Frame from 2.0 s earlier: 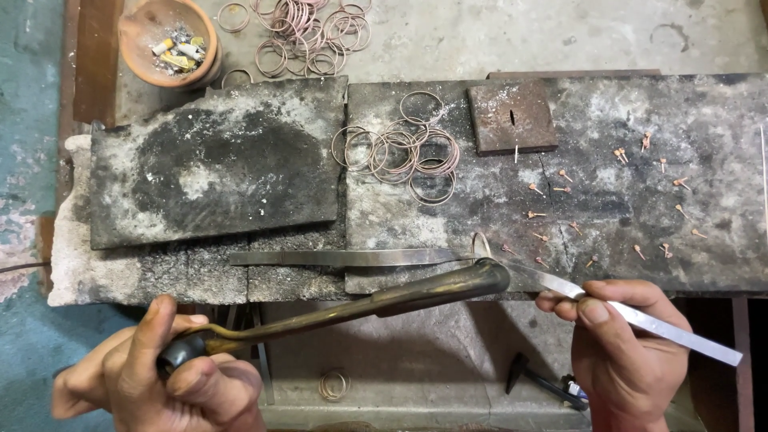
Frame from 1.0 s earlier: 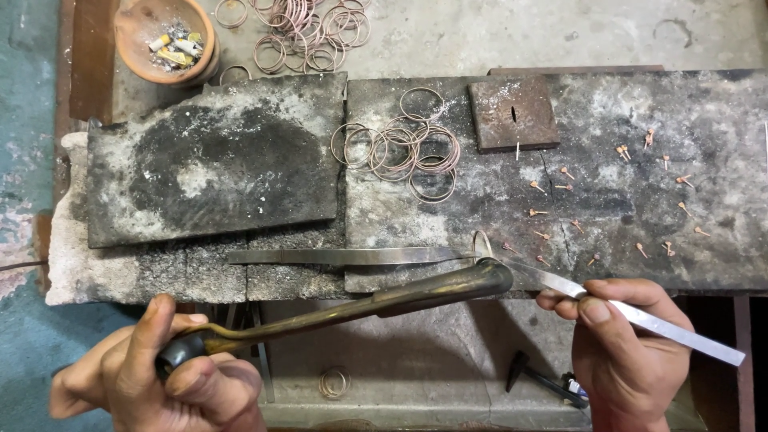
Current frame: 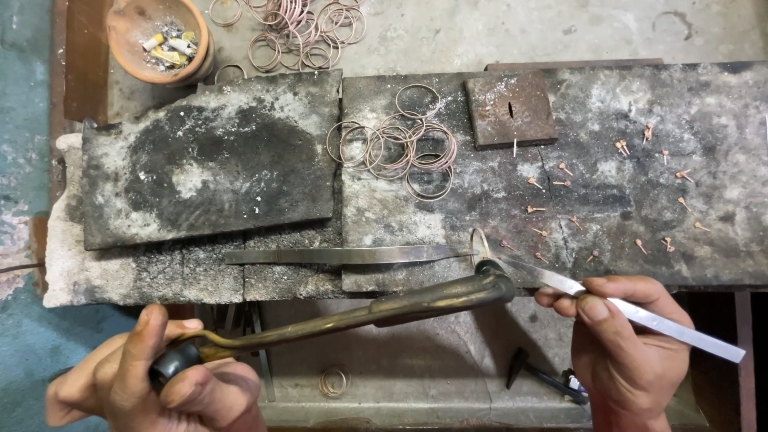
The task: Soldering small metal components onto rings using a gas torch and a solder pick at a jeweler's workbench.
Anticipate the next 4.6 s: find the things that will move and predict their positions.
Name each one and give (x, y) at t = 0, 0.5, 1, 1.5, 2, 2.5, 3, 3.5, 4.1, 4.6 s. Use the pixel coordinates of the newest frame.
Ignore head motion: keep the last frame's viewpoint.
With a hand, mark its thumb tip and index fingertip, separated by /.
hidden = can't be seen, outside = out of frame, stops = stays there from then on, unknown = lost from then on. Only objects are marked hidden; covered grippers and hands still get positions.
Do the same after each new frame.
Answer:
left hand: (169, 374)/(151, 305) (178, 361)/(153, 313) (177, 373)/(155, 320) (180, 370)/(151, 315) (184, 378)/(179, 341) (187, 377)/(186, 350) (181, 380)/(192, 357) (178, 379)/(191, 361) (178, 381)/(196, 345) (193, 369)/(183, 343)

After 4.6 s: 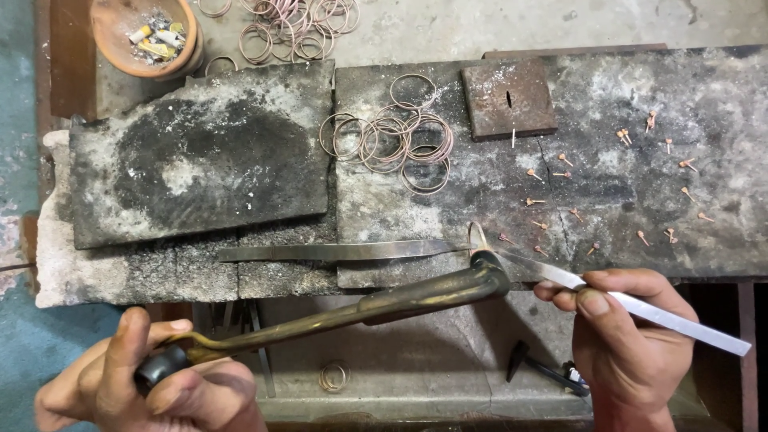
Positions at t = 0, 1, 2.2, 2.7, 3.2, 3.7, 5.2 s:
brass gas torch: (334, 318) (314, 307) (302, 300) (315, 313) (264, 267) (226, 246) (244, 160)
long steel tweezers: (630, 302) (630, 303) (633, 301) (626, 302) (622, 315) (630, 297) (680, 347)
copper wire ring: (476, 239) (476, 239) (476, 239) (476, 239) (476, 239) (546, 271) (515, 225)
left hand: (184, 369)/(172, 345) (147, 395)/(124, 335) (138, 388)/(123, 316) (139, 380)/(121, 310) (112, 366)/(72, 298) (97, 357)/(75, 306) (198, 280)/(147, 259)
right hand: (590, 301)/(597, 282) (590, 301)/(598, 281) (605, 296)/(602, 276) (597, 299)/(598, 278) (583, 290)/(566, 281) (629, 290)/(607, 285) (598, 327)/(598, 285)

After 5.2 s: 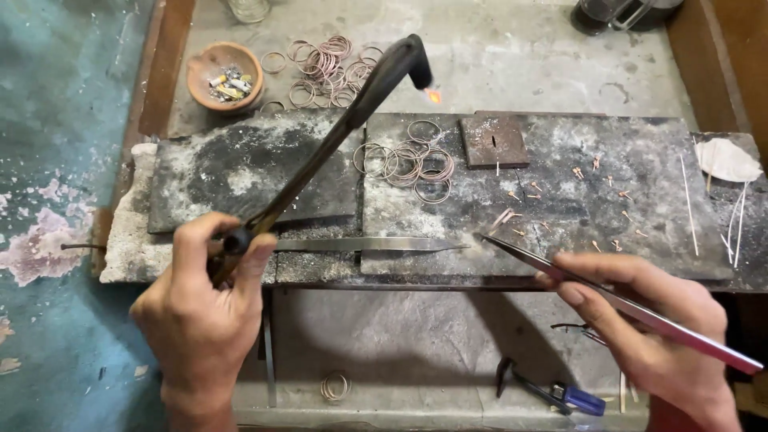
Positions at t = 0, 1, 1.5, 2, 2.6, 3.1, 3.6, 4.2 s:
brass gas torch: (314, 162) (462, 163) (465, 162) (465, 162) (463, 167) (400, 138) (353, 225) (370, 284)
long steel tweezers: (618, 301) (618, 311) (592, 270) (589, 267) (637, 283) (533, 335) (534, 347) (523, 347)
copper wire ring: (502, 221) (483, 249) (476, 244) stops
left hand: (273, 242)/(233, 228) (395, 254)/(383, 226) (389, 254)/(383, 223) (391, 252)/(385, 221) (399, 255)/(386, 227) (362, 236)/(326, 224) (287, 295)/(246, 278) (284, 326)/(263, 300)
right hand: (563, 293)/(561, 262) (566, 285)/(566, 279) (551, 271)/(550, 250) (545, 272)/(548, 249) (567, 274)/(572, 250) (499, 317)/(503, 306) (518, 340)/(525, 324) (504, 329)/(512, 321)

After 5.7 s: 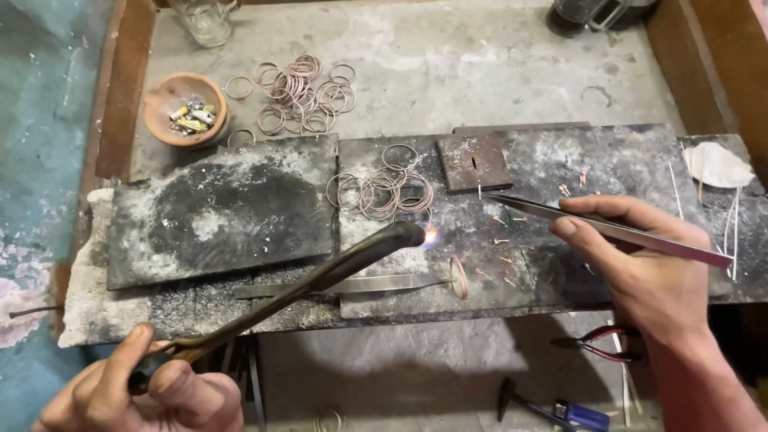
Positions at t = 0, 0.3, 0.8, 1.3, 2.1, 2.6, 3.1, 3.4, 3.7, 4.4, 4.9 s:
brass gas torch: (288, 295) (281, 303) (315, 326) (327, 332) (328, 341) (328, 336) (327, 336) (331, 334) (302, 312) (277, 299) (277, 302)
long steel tweezers: (610, 229) (595, 228) (614, 323) (582, 347) (573, 331) (574, 332) (572, 332) (573, 333) (591, 317) (596, 275) (614, 353)
short silver solder strip: (480, 192) (480, 192) (510, 270) (476, 270) (476, 272) (473, 276) (469, 277) (469, 277) (486, 248) (489, 220) (477, 242)
left hand: (150, 372)/(135, 329) (145, 374)/(127, 334) (173, 386)/(147, 342) (172, 392)/(150, 334) (180, 405)/(147, 352) (190, 399)/(186, 378) (181, 404)/(149, 348) (191, 401)/(170, 359) (164, 382)/(122, 327) (172, 399)/(142, 352) (186, 409)/(154, 370)
right hand: (558, 224)/(565, 206) (548, 225)/(553, 205) (585, 329)/(586, 301) (554, 344)/(559, 327) (560, 342)/(565, 319) (559, 343)/(564, 319) (555, 344)/(561, 318) (553, 342)/(560, 319) (561, 308)/(561, 291) (547, 256)/(553, 244) (561, 330)/(575, 311)

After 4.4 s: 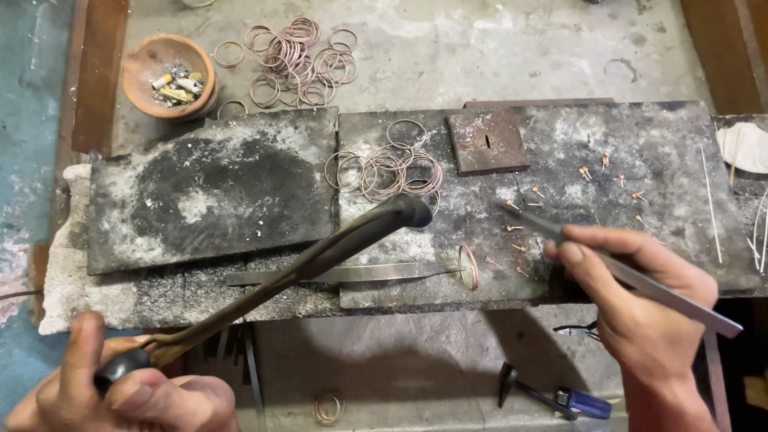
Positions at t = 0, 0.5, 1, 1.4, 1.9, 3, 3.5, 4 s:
brass gas torch: (271, 287) (271, 290) (269, 294) (271, 295) (275, 293) (280, 273) (304, 276) (301, 274)
long steel tweezers: (618, 268) (631, 350) (649, 335) (615, 323) (562, 351) (598, 349) (576, 328) (577, 326)
short silver solder strip: (500, 204) (486, 227) stops
left hand: (157, 393)/(119, 345) (173, 402)/(133, 366) (171, 398)/(126, 365) (156, 391)/(117, 363) (143, 389)/(110, 345) (139, 362)/(85, 308) (174, 341)/(147, 311) (173, 339)/(150, 308)
right hand: (564, 245)/(571, 232) (574, 323)/(590, 304) (577, 319)/(580, 305) (553, 321)/(552, 301) (547, 334)/(545, 316) (567, 323)/(564, 307) (543, 311)/(535, 299) (538, 306)/(534, 295)

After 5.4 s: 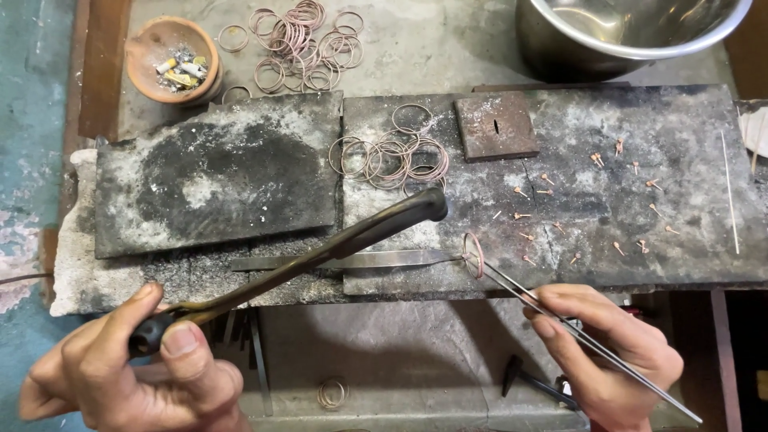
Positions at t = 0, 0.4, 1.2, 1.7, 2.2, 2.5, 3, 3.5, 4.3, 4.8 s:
brass gas torch: (298, 266) (299, 271) (304, 292) (331, 299) (334, 303) (334, 303) (333, 306) (334, 306) (333, 309) (333, 316)
long steel tweezers: (588, 341) (584, 320) (616, 358) (605, 330) (599, 323) (601, 317) stops
left hand: (169, 327)/(150, 292) (168, 332)/(144, 293) (149, 344)/(142, 301) (175, 348)/(163, 298) (174, 350)/(163, 301) (180, 347)/(165, 301) (176, 350)/(161, 301) (178, 349)/(162, 300) (178, 350)/(160, 304) (169, 356)/(153, 308)
right hand: (536, 320)/(547, 302) (559, 301)/(554, 285) (581, 330)/(590, 308) (575, 323)/(585, 308) (573, 317)/(577, 300) (572, 313)/(576, 294) stops

